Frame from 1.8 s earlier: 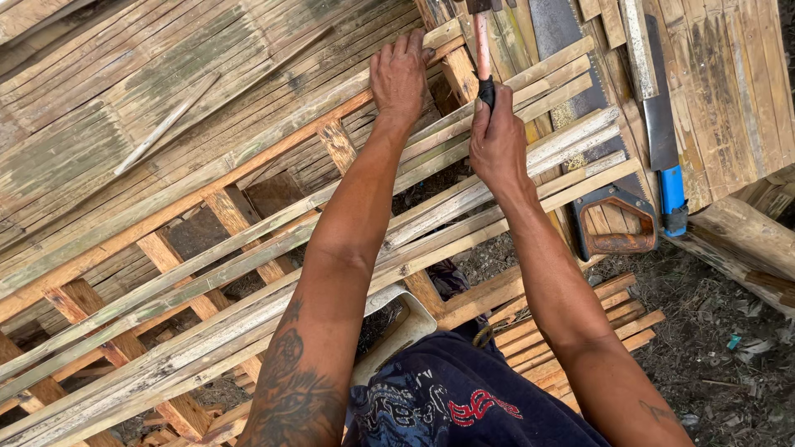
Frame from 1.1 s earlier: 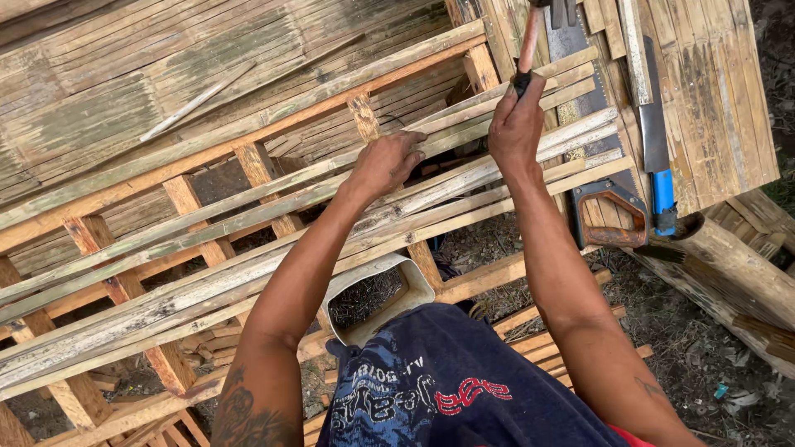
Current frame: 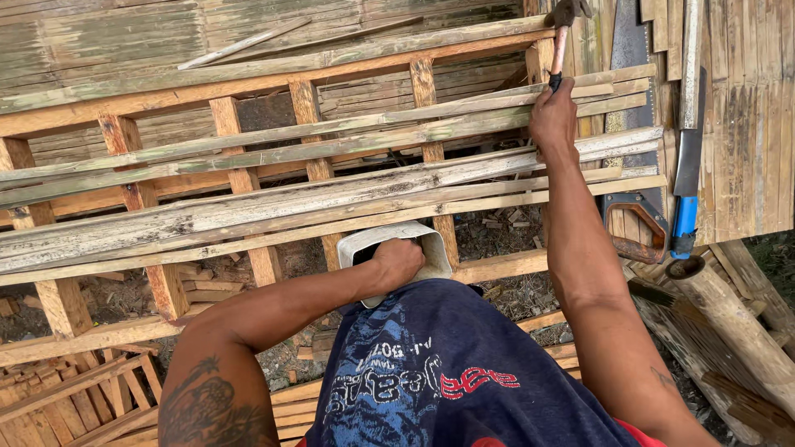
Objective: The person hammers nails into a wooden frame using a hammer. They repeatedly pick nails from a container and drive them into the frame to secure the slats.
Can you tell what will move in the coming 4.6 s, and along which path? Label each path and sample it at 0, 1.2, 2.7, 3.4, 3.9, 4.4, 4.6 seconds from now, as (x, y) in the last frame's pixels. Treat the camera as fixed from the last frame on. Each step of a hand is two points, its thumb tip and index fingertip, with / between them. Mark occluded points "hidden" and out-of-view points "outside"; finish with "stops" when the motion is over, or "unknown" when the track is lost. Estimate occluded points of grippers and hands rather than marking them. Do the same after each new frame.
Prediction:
claw hammer: (560, 50) (445, 57) (454, 63) (442, 66) (371, 166) (370, 142) (370, 124)
left hand: (411, 270)/(407, 269) (422, 48)/(420, 43) (383, 73)/(400, 39) (394, 131)/(393, 134) (407, 268)/(406, 263) (411, 256)/(413, 241) (319, 123)/(323, 109)
right hand: (557, 78)/(565, 75) (455, 98)/(460, 89) (454, 76)/(462, 65) (457, 102)/(464, 103) (393, 197)/(401, 191) (386, 177)/(396, 176) (386, 160)/(394, 160)

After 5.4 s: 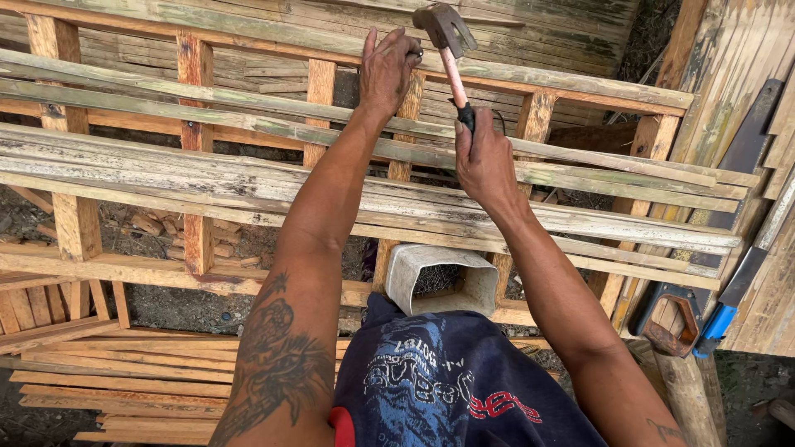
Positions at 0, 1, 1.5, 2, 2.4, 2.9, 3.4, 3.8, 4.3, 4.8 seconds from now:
claw hammer: (453, 75) (446, 95) (470, 41) (479, 105) (425, 196) (350, 194) (340, 142) (370, 118) (367, 83) (366, 76)
white plastic nail container: (442, 282) (442, 282) (442, 282) (442, 282) (431, 290) (385, 274) (333, 284) stops
left hand: (415, 52)/(416, 47) (404, 65)/(407, 41) (391, 63)/(401, 28) (393, 82)/(406, 46) (452, 317)/(450, 314) (402, 289)/(402, 282) (334, 284)/(337, 278) (319, 83)/(330, 62) (343, 45)/(343, 41) (329, 49)/(330, 28)
right hand: (461, 127)/(469, 125) (452, 122)/(462, 118) (459, 101)/(465, 98) (475, 162)/(484, 165) (435, 237)/(451, 232) (368, 235)/(385, 229) (343, 186)/(363, 193) (366, 157)/(376, 165) (360, 120)/(369, 114) (367, 114)/(375, 123)

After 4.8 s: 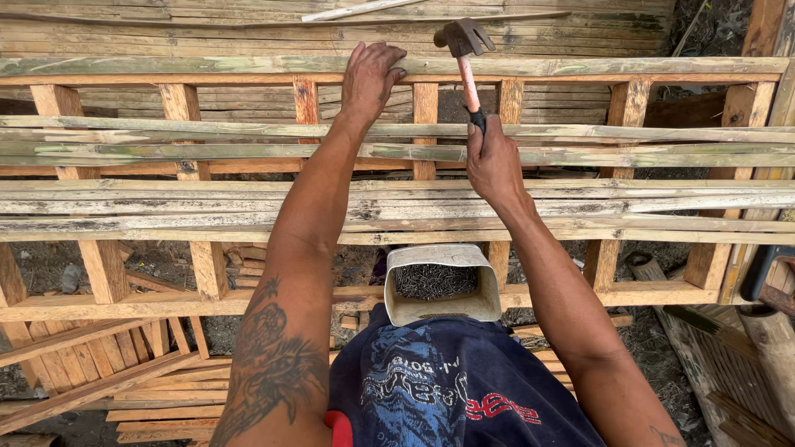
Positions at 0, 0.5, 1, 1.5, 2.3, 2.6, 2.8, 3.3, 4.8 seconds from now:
claw hammer: (468, 81) (483, 81) (527, 120) (463, 128) (440, 159) (427, 149) (412, 138) (350, 77) (395, 84)
left hand: (408, 62)/(409, 42) (402, 70)/(404, 50) (403, 63)/(402, 42) (440, 227)/(439, 229) (429, 282)/(424, 278) (440, 274)/(437, 267) (342, 132)/(343, 118) (320, 62)/(317, 55) (302, 65)/(297, 43)
right hand: (472, 117)/(476, 124) (480, 120)/(485, 120) (488, 126)/(494, 108) (467, 168)/(474, 171) (448, 198)/(459, 202) (436, 189)/(444, 193) (422, 177)/(431, 180) (367, 112)/(372, 107) (361, 94)/(366, 82)

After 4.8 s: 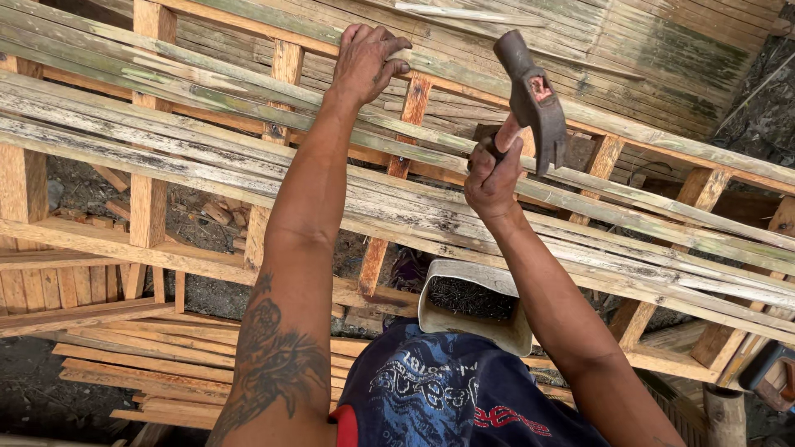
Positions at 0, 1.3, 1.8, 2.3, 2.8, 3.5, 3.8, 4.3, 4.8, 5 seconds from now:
claw hammer: (519, 122) (462, 219) (419, 172) (380, 114) (341, 48) (357, 38) outside (373, 95) (461, 161) (454, 210)
white plastic nail container: (476, 305) (467, 298) (441, 324) (400, 289) (400, 289) (400, 289) (400, 289) (400, 289) (400, 289) (390, 307)
left hand: (406, 64)/(408, 42) (454, 309)/(451, 304) (432, 335)/(432, 321) (336, 104)/(342, 94) (304, 19)/(301, 12) (298, 21)/outside (286, 23)/outside (289, 34)/(288, 4) (408, 182)/(418, 185) (410, 330)/(411, 323)
right hand: (485, 121)/(489, 110) (474, 257)/(479, 253) (427, 212)/(433, 214) (388, 158)/(394, 164) (351, 90)/(357, 86) (354, 98)/(360, 93) (352, 62)/(361, 67) (351, 101)/(360, 91) (452, 202)/(458, 207) (429, 257)/(454, 247)

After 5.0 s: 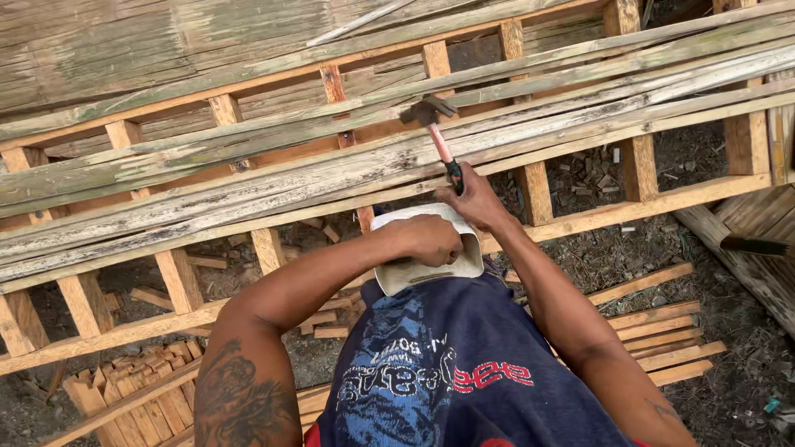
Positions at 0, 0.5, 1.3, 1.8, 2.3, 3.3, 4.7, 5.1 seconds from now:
claw hammer: (439, 140) (439, 187) (672, 185) (669, 96) (614, 37) outside outside outside
white plastic nail container: (427, 250) (441, 261) (619, 291) (576, 235) (577, 206) stops
long greenish bamboo slat: (429, 86) (429, 86) (429, 86) (429, 86) (471, 95) (489, 63) (474, 54) (479, 59)
left hand: (450, 255)/(450, 253) (431, 260)/(435, 234) (625, 266)/(638, 265) (586, 242)/(579, 242) (641, 151)/(651, 144) (623, 14)/(623, 9) (572, 36)/(575, 26) (600, 44)/(602, 35)
right hand: (438, 190)/(456, 174) (470, 249)/(470, 219) (667, 226)/(677, 229) (664, 141)/(669, 138) (625, 73)/(636, 62) (669, 33)/(697, 2) (640, 28)/(660, 4) (644, 24)/(664, 5)

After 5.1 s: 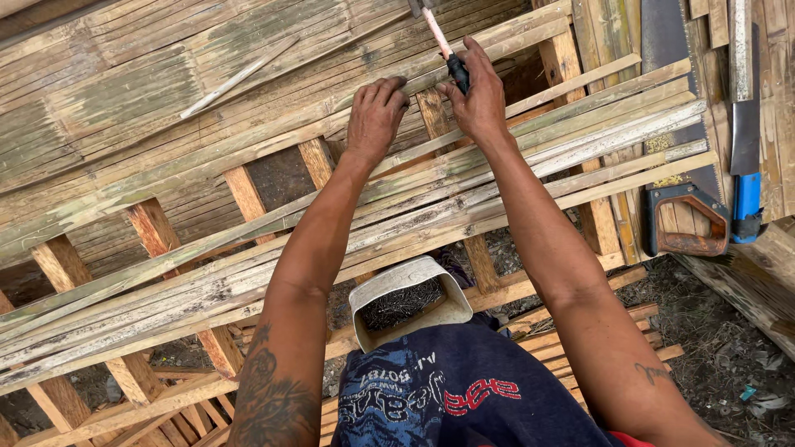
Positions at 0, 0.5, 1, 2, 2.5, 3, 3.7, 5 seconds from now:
claw hammer: (437, 34) (591, 54) (580, 38) (580, 40) (607, 80) (623, 35) (557, 86) (473, 151)
long greenish bamboo slat: (292, 138) (323, 118) (326, 105) (326, 119) (304, 127) stops
left hand: (406, 107)/(404, 97) (517, 41)/(521, 29) (522, 36)/(528, 25) (546, 19)/(548, 6) (521, 50)/(522, 36) (478, 54)/(511, 40) (460, 155)/(461, 151) (396, 95)/(405, 81)
right hand: (441, 84)/(456, 58) (561, 85)/(564, 93) (561, 88)/(566, 80) (562, 94)/(563, 95) (575, 81)/(576, 72) (582, 81)/(582, 76) (535, 126)/(536, 129) (469, 188)/(478, 190)

